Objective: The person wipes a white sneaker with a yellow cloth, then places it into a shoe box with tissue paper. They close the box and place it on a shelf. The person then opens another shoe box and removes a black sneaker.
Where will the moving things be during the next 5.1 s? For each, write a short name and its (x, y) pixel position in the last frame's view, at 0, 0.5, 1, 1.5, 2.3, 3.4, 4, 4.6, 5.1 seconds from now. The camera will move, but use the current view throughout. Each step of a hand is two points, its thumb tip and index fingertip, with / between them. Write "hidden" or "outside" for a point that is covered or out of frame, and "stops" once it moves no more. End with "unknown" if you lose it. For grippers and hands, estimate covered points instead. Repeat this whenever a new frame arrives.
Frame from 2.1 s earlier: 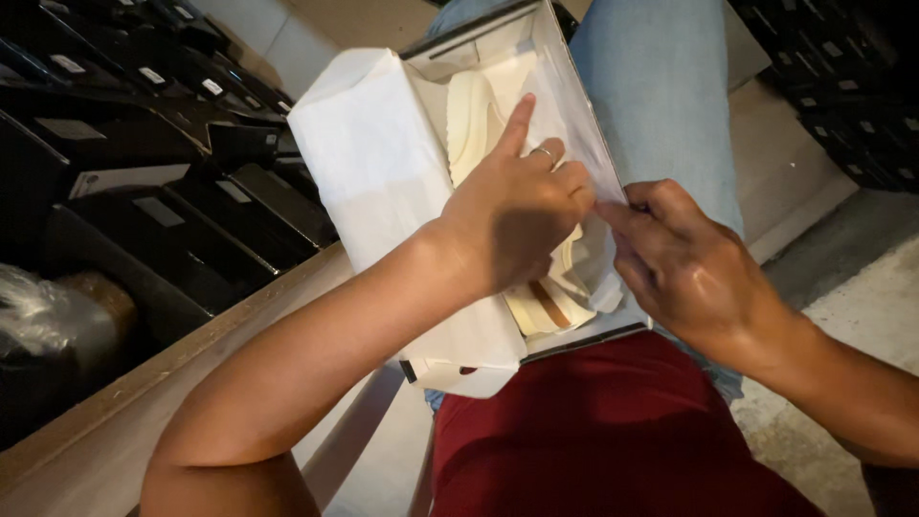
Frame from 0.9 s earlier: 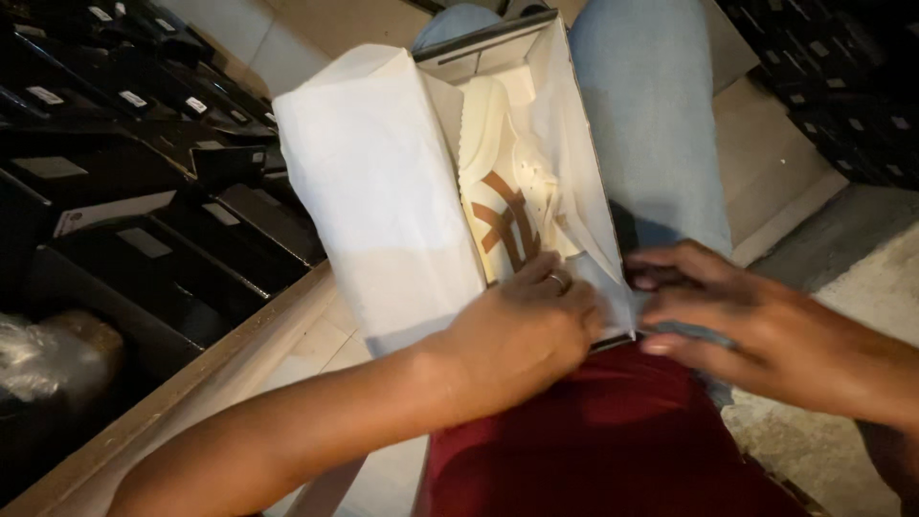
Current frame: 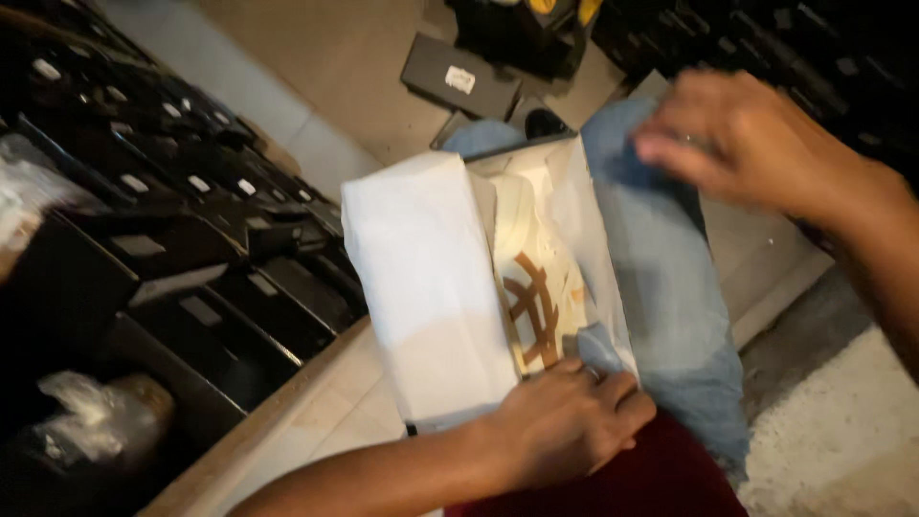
black shoe box with hinged lid: (543, 273) (543, 269) (544, 266) (574, 341) stops
white sneaker with brown stripes: (534, 287) (540, 283) (545, 279) (568, 393) stops
white sneaker with brown stripes: hidden outside outside (763, 61) (803, 325) (695, 300) (640, 286) (708, 232) (684, 185)
right hand: (644, 164)/(636, 143) (497, 22)/outside outside (728, 284)/(734, 276) (777, 446)/(854, 366) (884, 483)/(764, 311) (679, 419)/(626, 410) (857, 203)/outside (861, 77)/outside

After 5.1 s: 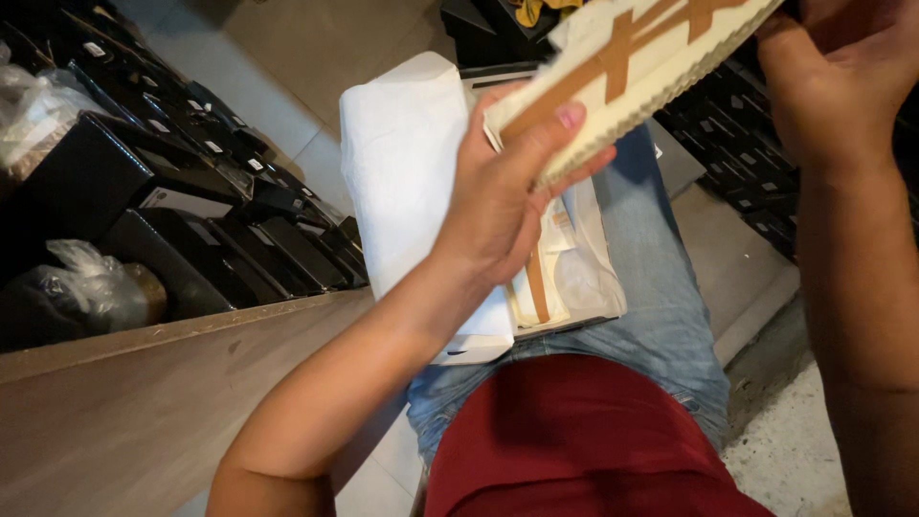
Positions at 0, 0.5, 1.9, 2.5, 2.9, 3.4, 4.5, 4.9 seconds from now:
black shoe box with hinged lid: (546, 223) (546, 223) (535, 218) (519, 218) (502, 233) (509, 231) (528, 217) (528, 217)
white sneaker with brown stripes: (543, 251) (543, 251) (519, 236) (520, 237) (511, 246) (518, 260) (535, 280) (535, 280)
white sneaker with brown stripes: (632, 65) (643, 76) (616, 191) (591, 184) (552, 162) (530, 176) (559, 204) (556, 199)
left hand: (577, 128)/(545, 101) (535, 85)/(530, 45) (511, 129)/(502, 121) (494, 136)/(463, 133) (478, 158)/(441, 166) (485, 162)/(433, 153) (562, 209)/(519, 114) (550, 193)/(520, 121)
right hand: (769, 4)/(814, 16) (710, 122)/outside (681, 283)/(648, 250) (657, 264)/(656, 245) (624, 237)/(650, 226) (576, 279)/(587, 192) (624, 321)/(614, 276) (634, 299)/(634, 251)

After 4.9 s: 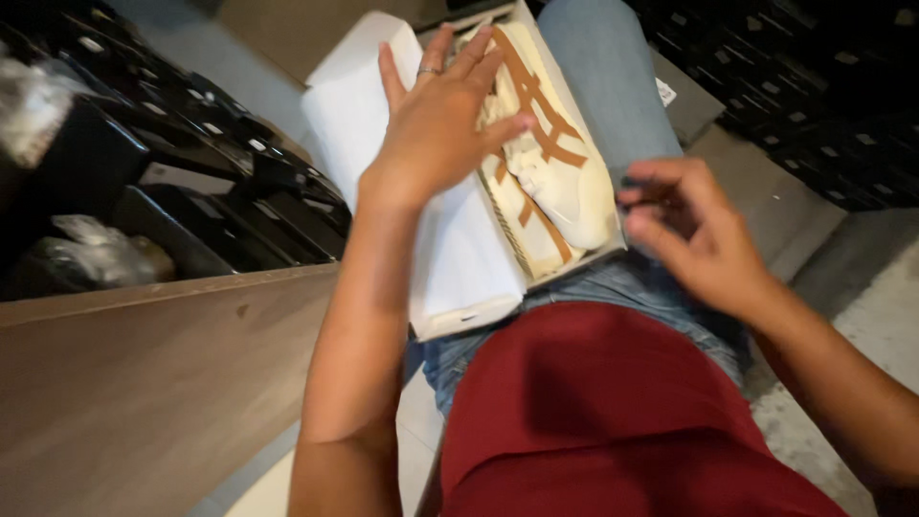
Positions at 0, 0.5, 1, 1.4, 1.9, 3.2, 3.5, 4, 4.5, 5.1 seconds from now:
black shoe box with hinged lid: (517, 151) (519, 150) (534, 153) (534, 153) (534, 153) (550, 122) (558, 135) (555, 166) stops
white sneaker with brown stripes: (517, 201) (507, 162) (510, 151) stops
white sneaker with brown stripes: (546, 132) (542, 106) (537, 76) (521, 76) stops
white tissue paper: (431, 215) (420, 201) (431, 213) (403, 205) (615, 133) (560, 94) (563, 101) (550, 109) (564, 33) (599, 53)
left hand: (535, 123)/(500, 52) (339, 120)/(307, 107) (347, 131)/(348, 121) (315, 104)/(304, 58) outside outside (449, 46)/(398, 89) (426, 70)/(387, 23) (431, 123)/(412, 54) (420, 142)/(405, 93)
right hand: (633, 228)/(632, 178) (565, 182)/(589, 77) (541, 215)/(528, 167) (593, 197)/(574, 157) (774, 110)/(715, 65) (641, 196)/(664, 124) (687, 94)/(681, 49) outside (753, 26)/outside (793, 72)/outside

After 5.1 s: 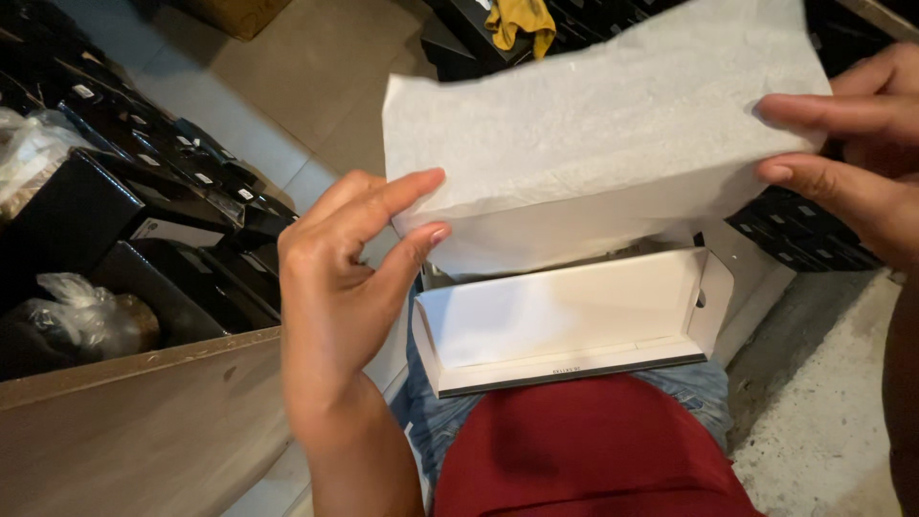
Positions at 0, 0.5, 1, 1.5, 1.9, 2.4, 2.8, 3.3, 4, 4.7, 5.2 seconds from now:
white tissue paper: (603, 151) (618, 283) (588, 188) (574, 180) (570, 192) (574, 238) (562, 192) (559, 211) (556, 204) (557, 200) (574, 211)
left hand: (451, 229)/(440, 186) (449, 323)/(443, 331) (454, 216)/(418, 136) (474, 231)/(464, 176) (468, 232)/(459, 179) (460, 254)/(463, 252) (422, 191)/(426, 196) (470, 198)/(464, 184) (476, 177)/(456, 175) (449, 183)/(451, 179) (593, 217)/(593, 163)
right hand: (767, 176)/(779, 100) (798, 283)/(782, 281) (725, 114)/(724, 80) (687, 178)/(693, 120) (681, 184)/(676, 124) (707, 206)/(692, 189) (648, 130)/(650, 109) (634, 172)/(620, 145) (615, 138)/(615, 136) (621, 140)/(617, 124) (629, 154)/(623, 154)

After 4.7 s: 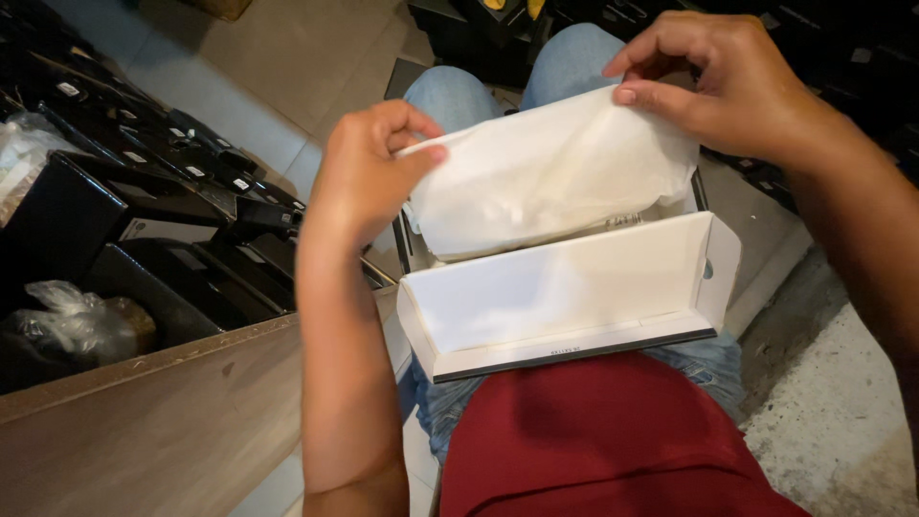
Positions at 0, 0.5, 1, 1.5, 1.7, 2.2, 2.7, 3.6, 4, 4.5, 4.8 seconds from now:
black shoe box with hinged lid: (549, 208) (549, 208) (549, 208) (549, 208) (549, 208) (549, 208) (549, 208) (549, 208) (557, 217) (546, 167) (537, 164)
white tissue paper: (550, 172) (569, 183) (581, 191) (574, 184) (571, 185) (544, 178) (561, 170) (556, 170) (556, 170) hidden hidden
left hand: (432, 160)/(435, 156) (590, 188)/(587, 129) (599, 178)/(555, 152) (501, 142)/(541, 123) (527, 133)/(551, 124) (590, 169)/(614, 128) (569, 241)/(587, 136) (391, 218)/(396, 137) (341, 267)/(400, 176) (412, 182)/(410, 142) (410, 160)/(410, 137)
right hand: (618, 100)/(614, 82) (628, 115)/(621, 115) (632, 122)/(626, 120) (636, 112)/(631, 102) (634, 146)/(619, 120) (616, 129)/(653, 129) (670, 99)/(683, 101) (730, 248)/(772, 171) (745, 270)/(755, 194) (718, 100)/(702, 79) (693, 74)/(672, 67)

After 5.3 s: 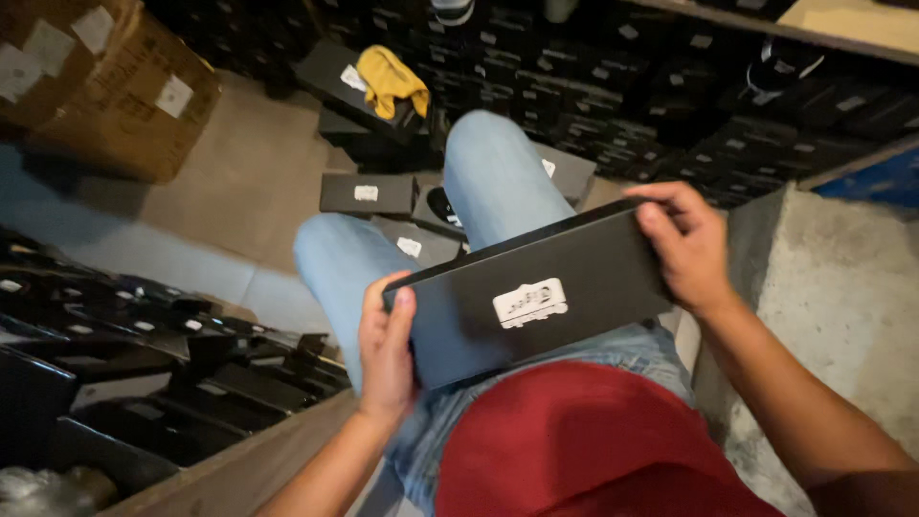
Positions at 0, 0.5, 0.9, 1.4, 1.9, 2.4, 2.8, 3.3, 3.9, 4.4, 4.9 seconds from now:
black shoe box with hinged lid: (528, 294) (606, 340) (580, 317) (579, 293) (666, 287) (623, 323) (537, 209) (552, 201) (531, 82) (854, 91) outside
left hand: (404, 302)/(403, 285) (505, 367)/(491, 326) (488, 300)/(468, 274) (489, 298)/(468, 269) (511, 394)/(465, 228) (584, 425)/(566, 259) (534, 238)/(428, 123) (550, 243)/(470, 178) (534, 161)/(463, 121) (898, 193)/(811, 61) (826, 134)/(847, 106)
right hand: (642, 213)/(632, 199) (756, 306)/(758, 279) (699, 237)/(695, 230) (665, 220)/(639, 215) (784, 375)/(897, 191) (704, 424)/(766, 255) (596, 210)/(687, 3) (590, 181)/(587, 109) (613, 235)/(642, 136) (855, 283)/(836, 240) outside

